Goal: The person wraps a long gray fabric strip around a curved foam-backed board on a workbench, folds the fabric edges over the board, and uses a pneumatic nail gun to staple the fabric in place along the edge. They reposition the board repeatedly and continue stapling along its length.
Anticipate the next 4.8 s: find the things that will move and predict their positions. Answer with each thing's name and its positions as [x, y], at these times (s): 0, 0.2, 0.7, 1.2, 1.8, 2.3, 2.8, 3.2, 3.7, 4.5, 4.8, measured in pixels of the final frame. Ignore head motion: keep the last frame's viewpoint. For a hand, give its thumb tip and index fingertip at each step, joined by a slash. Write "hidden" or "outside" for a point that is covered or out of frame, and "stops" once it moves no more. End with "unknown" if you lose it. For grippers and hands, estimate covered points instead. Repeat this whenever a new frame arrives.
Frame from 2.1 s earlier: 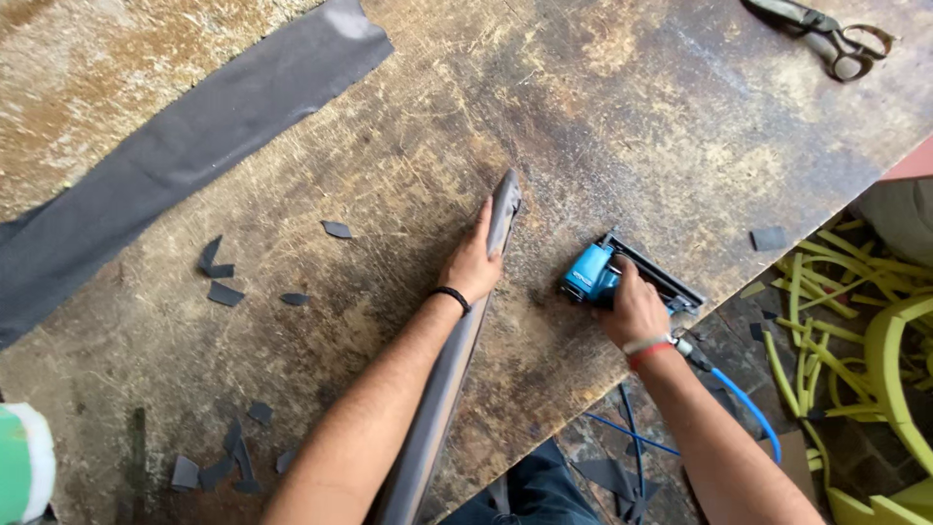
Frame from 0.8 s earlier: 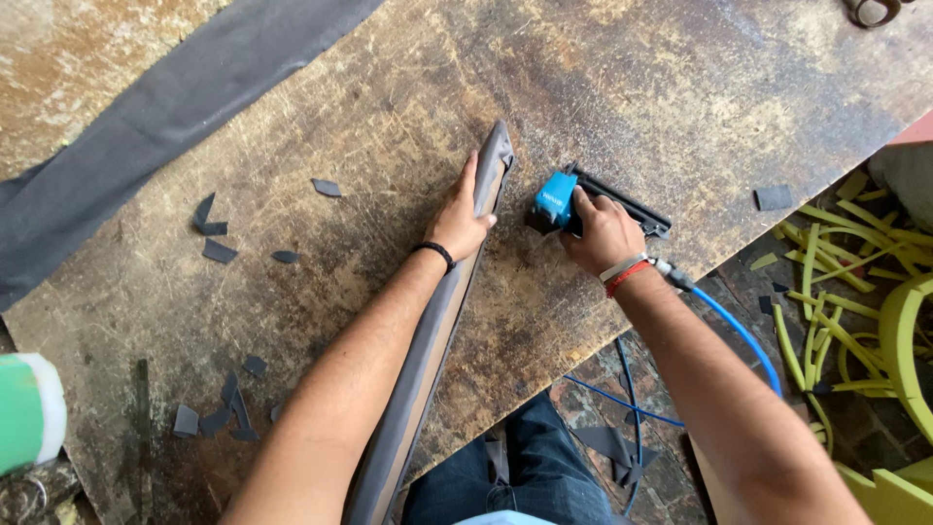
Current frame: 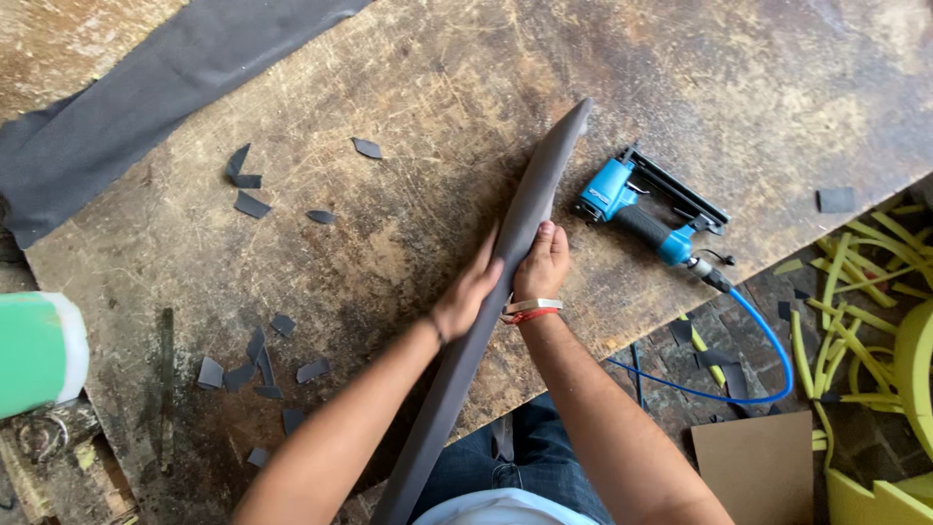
long gray fabric-covered board: [488, 303] [488, 293] [478, 296] [471, 295] [466, 302] [465, 310] [465, 311] [463, 310] [496, 228] [490, 263] [478, 267]
blue pneumatic staple gun: [649, 209] [649, 209] [649, 209] [645, 199] [578, 210] [555, 260] [539, 297] [551, 289] [641, 240] stops
left hand: [503, 257]/[498, 217] [494, 283]/[483, 237] [526, 228]/[515, 169] [502, 249]/[491, 186] [501, 244]/[493, 179] [498, 261]/[494, 177] [521, 233]/[488, 174] [509, 247]/[486, 180] [525, 178]/[505, 113] [487, 291]/[473, 236] [523, 245]/[518, 187]
right hand: [551, 211]/[532, 220] [546, 216]/[530, 233] [525, 218]/[514, 226] [604, 233]/[651, 171] [564, 228]/[586, 225] [542, 277]/[563, 263] [533, 317]/[560, 314] [543, 310]/[564, 292] [518, 265]/[523, 262] [517, 249]/[498, 257] [495, 248]/[485, 246]

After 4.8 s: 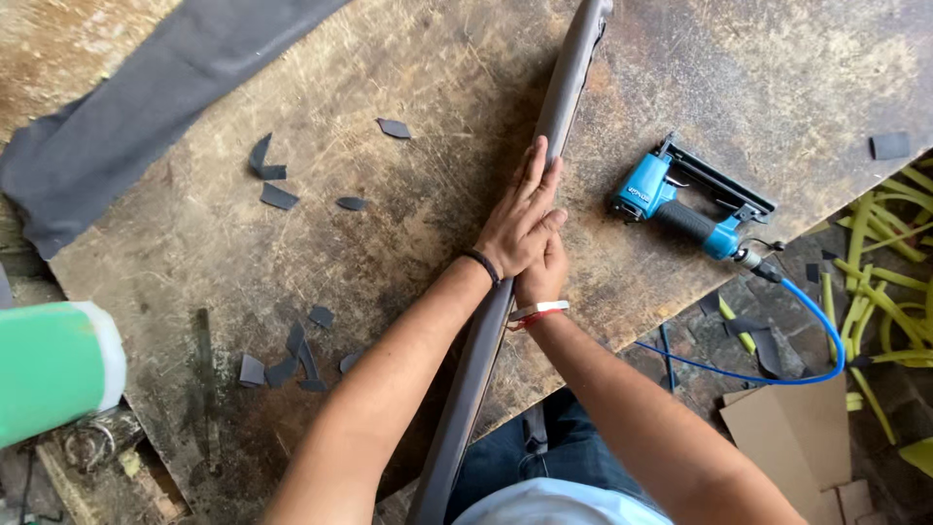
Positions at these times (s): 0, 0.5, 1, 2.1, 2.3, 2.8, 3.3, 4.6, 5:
long gray fabric-covered board: [518, 241] [513, 244] [504, 248] [503, 263] [527, 211] [562, 163] [569, 132] [550, 148] [547, 155]
blue pneumatic staple gun: [692, 200] [692, 200] [637, 191] [612, 210] [684, 184] [694, 187] [694, 187] [605, 179] [586, 220]
left hand: [564, 215]/[556, 153] [519, 257]/[502, 188] [513, 247]/[499, 179] [508, 266]/[495, 188] [534, 211]/[522, 134] [521, 281]/[506, 240] [588, 181]/[562, 123] [524, 231]/[510, 161] [530, 242]/[511, 162]
right hand: [534, 220]/[522, 219] [611, 224]/[631, 199] [620, 217]/[644, 191] [603, 229]/[612, 193] [639, 203]/[655, 157] [578, 185]/[562, 205] [565, 189]/[554, 188] [601, 202]/[610, 197] [587, 248]/[596, 238]

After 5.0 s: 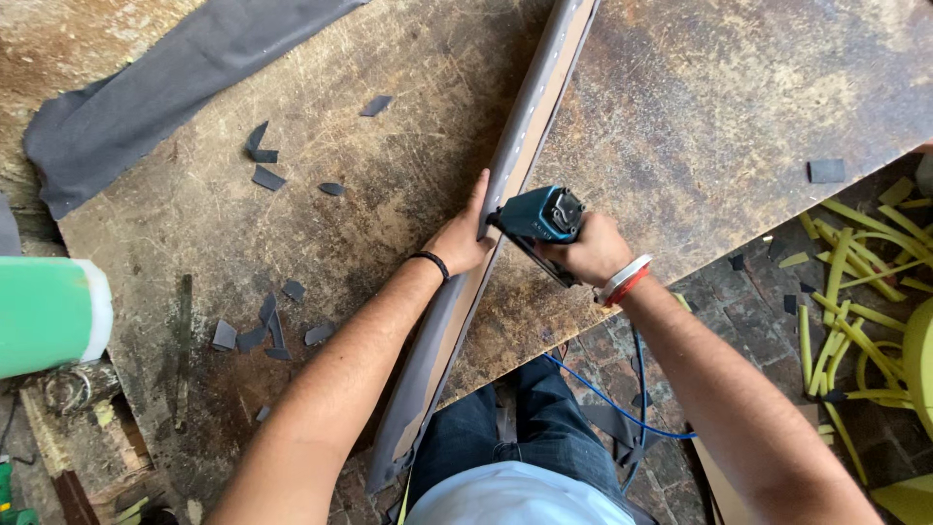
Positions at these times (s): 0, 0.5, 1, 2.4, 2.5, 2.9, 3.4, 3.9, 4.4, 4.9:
long gray fabric-covered board: [513, 163] [544, 119] [560, 135] [551, 127] [549, 123] [547, 120] [545, 123] [546, 133] [549, 124] [591, 106]
blue pneumatic staple gun: [542, 225] [627, 197] [633, 204] [633, 204] [633, 204] [600, 182] [565, 208] [547, 255] [602, 223] [634, 222]
left hand: [493, 242]/[480, 167] [527, 189]/[512, 120] [493, 272]/[493, 236] [505, 264]/[497, 202] [499, 258]/[493, 194] [500, 257]/[497, 193] [496, 255]/[493, 191] [501, 267]/[493, 191] [495, 257]/[486, 186] [520, 263]/[512, 225]
right hand: [541, 250]/[553, 243] [573, 226]/[586, 204] [529, 263]/[517, 287] [508, 247]/[504, 257] [547, 255]/[565, 241] [603, 220]/[621, 192] [565, 230]/[581, 224] [547, 277]/[569, 274] [591, 242]/[604, 205] [551, 244]/[534, 245]

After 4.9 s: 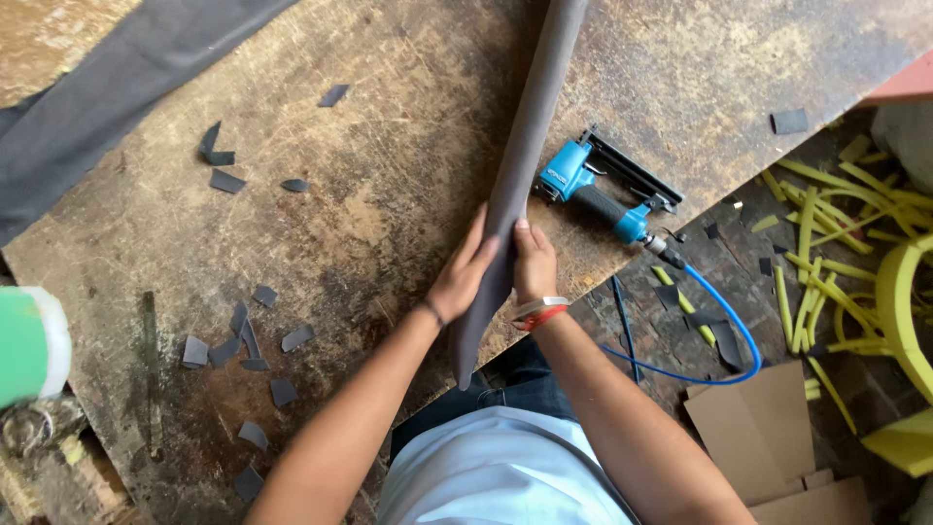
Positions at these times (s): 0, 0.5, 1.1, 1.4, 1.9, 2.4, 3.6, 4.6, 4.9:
long gray fabric-covered board: [550, 73] [529, 90] [530, 59] [527, 56] [525, 64] [530, 72] [523, 83] [516, 99] [520, 104]
blue pneumatic staple gun: [606, 185] [606, 185] [606, 185] [580, 168] [541, 199] [553, 211] [600, 206] [518, 261] [510, 284]
left hand: [494, 240]/[484, 204] [498, 266]/[474, 216] [486, 253]/[468, 186] [476, 249]/[461, 182] [475, 249]/[462, 179] [485, 254]/[465, 177] [471, 305]/[450, 246] [461, 288]/[442, 228] [461, 293]/[445, 227]
right hand: [524, 219]/[507, 223] [515, 222]/[503, 235] [541, 215]/[556, 190] [577, 199]/[598, 158] [539, 220]/[549, 210] [548, 239]/[567, 222] [478, 256]/[486, 262] [516, 277]/[536, 263] [508, 305]/[526, 290]

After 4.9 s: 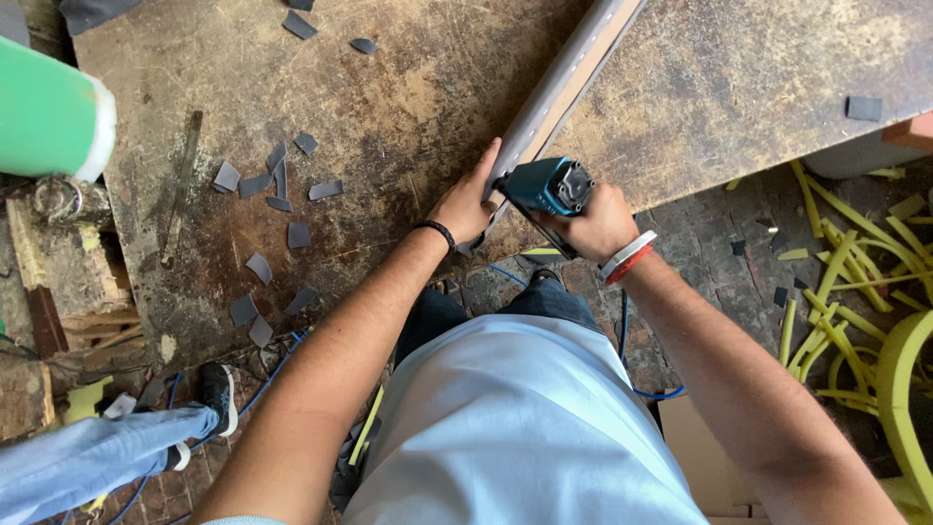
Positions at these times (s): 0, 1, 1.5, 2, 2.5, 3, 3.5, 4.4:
long gray fabric-covered board: [612, 17] [575, 52] [581, 60] [573, 73] outside [100, 160] outside outside
blue pneumatic staple gun: [547, 197] [659, 132] [688, 122] stops
left hand: [493, 205]/[498, 131] [412, 249]/[430, 195] [437, 270]/[398, 189] [423, 279]/[393, 180] [330, 269]/[302, 254] [169, 333]/[206, 341] outside/[13, 403] outside
right hand: [539, 219]/[558, 213] [634, 158]/[647, 115] [602, 162]/[605, 145] [535, 117]/[529, 127] [344, 222]/[341, 199] [130, 304]/[163, 277] [90, 304]/[99, 298] [221, 250]/[227, 171]

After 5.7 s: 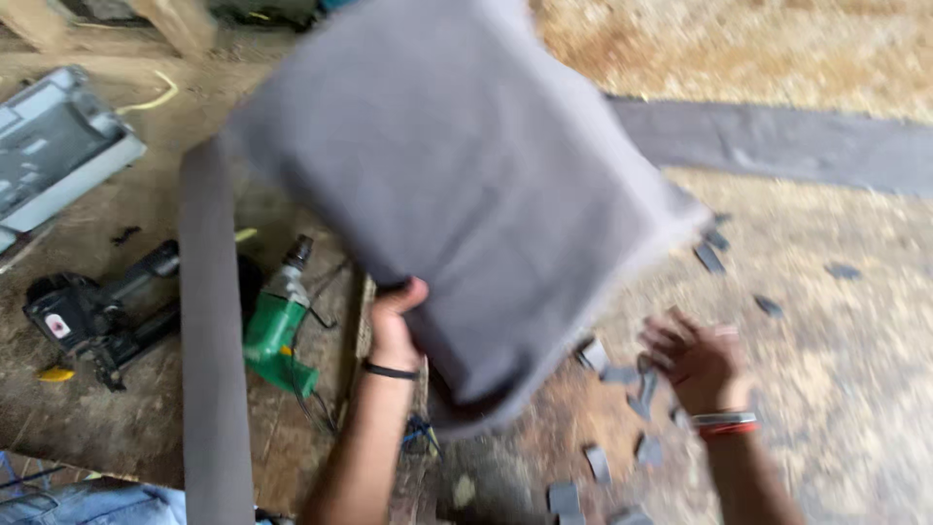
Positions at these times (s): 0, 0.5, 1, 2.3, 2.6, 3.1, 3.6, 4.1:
square gray fabric-covered panel: [466, 197] [714, 413] [756, 432] [742, 444] [745, 447] [735, 451] [724, 443] [742, 452]
left hand: [417, 286]/[423, 256] [611, 405]/[618, 410] [604, 473]/[599, 480] [623, 359]/[607, 365] [640, 301]/[629, 307] [616, 355]/[597, 346] [574, 495]/[559, 474] [647, 442]/[610, 422]
right hand: [711, 331]/[672, 316] [801, 466]/[794, 459] [823, 499]/[815, 495] [851, 410]/[842, 396] [833, 371]/[851, 367] [832, 434]/[838, 431] outside outside/[813, 509]

